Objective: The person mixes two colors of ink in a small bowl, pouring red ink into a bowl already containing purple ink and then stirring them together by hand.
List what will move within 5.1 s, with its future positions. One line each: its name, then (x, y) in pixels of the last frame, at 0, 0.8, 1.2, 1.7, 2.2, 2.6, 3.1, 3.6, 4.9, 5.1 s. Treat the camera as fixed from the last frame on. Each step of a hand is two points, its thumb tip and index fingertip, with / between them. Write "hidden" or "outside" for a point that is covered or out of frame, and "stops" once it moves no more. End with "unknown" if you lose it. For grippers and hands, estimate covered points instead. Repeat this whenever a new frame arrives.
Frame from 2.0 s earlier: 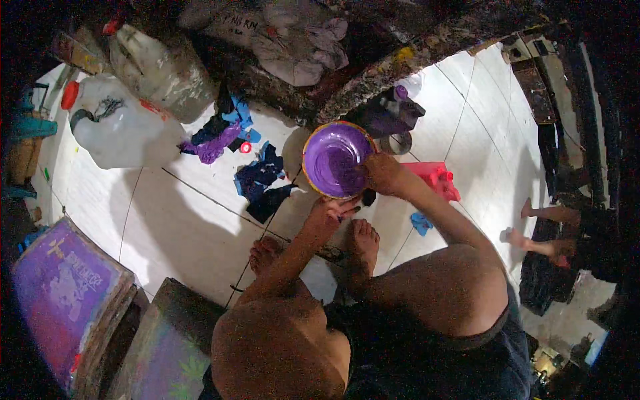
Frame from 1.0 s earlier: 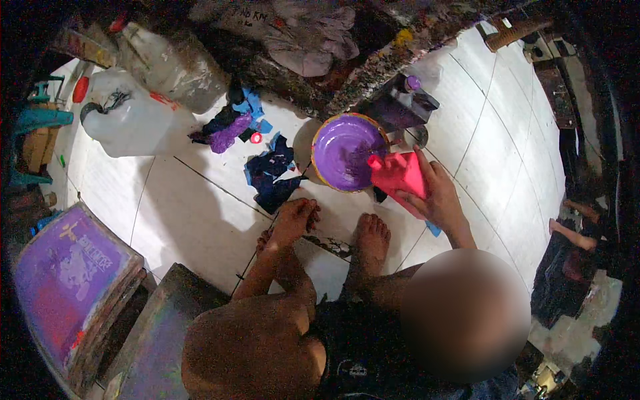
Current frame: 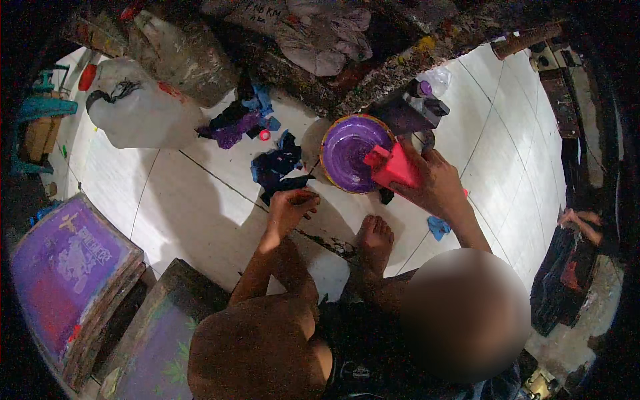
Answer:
red plastic ink jug: (394, 166) (392, 162) (392, 158) (390, 154) (429, 177) (438, 179) (420, 189) stops
thin ink-covered stirring stick: (384, 150) (384, 150) (384, 150) (384, 150) (384, 150) (384, 150) (384, 150) hidden (385, 159) (369, 141)
left hand: (316, 199)/(316, 197) (318, 197)/(318, 196) (317, 195)/(319, 195) (317, 193)/(321, 195) (333, 197)/(334, 201) (352, 201)/(360, 189) (346, 198)/(353, 188) (334, 196)/(347, 188) (363, 198)/(372, 185) (359, 198)/(367, 186)
right hand: (396, 187)/(403, 138) (394, 181)/(401, 132) (394, 178)/(399, 128) (392, 174)/(397, 123) (428, 193)/(450, 165) (446, 196)/(472, 175) (396, 156)/(399, 152) (360, 150)/(359, 145) (396, 170)/(391, 163) (382, 162)/(374, 152)

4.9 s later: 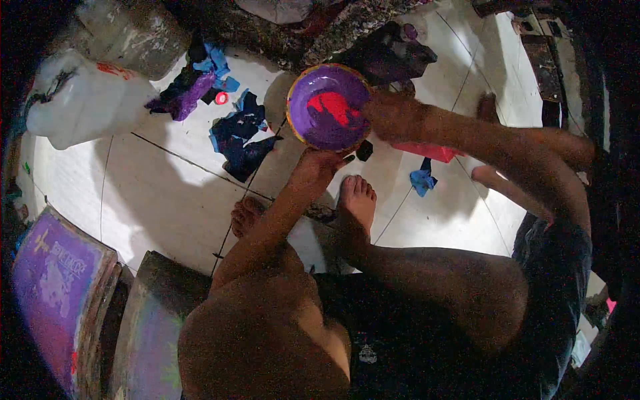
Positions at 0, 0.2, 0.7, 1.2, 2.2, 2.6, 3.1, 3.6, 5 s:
thin ink-covered stirring stick: (358, 112) (339, 93) (343, 103) (336, 90) (342, 102) (331, 84) hidden hidden (345, 119)
right hand: (371, 123)/(364, 116) (355, 116)/(345, 105) (355, 107)/(349, 98) (359, 108)/(358, 100) (353, 108)/(348, 100) (346, 100)/(348, 95) (350, 104)/(350, 95) (347, 107)/(344, 103) (362, 121)/(362, 109)

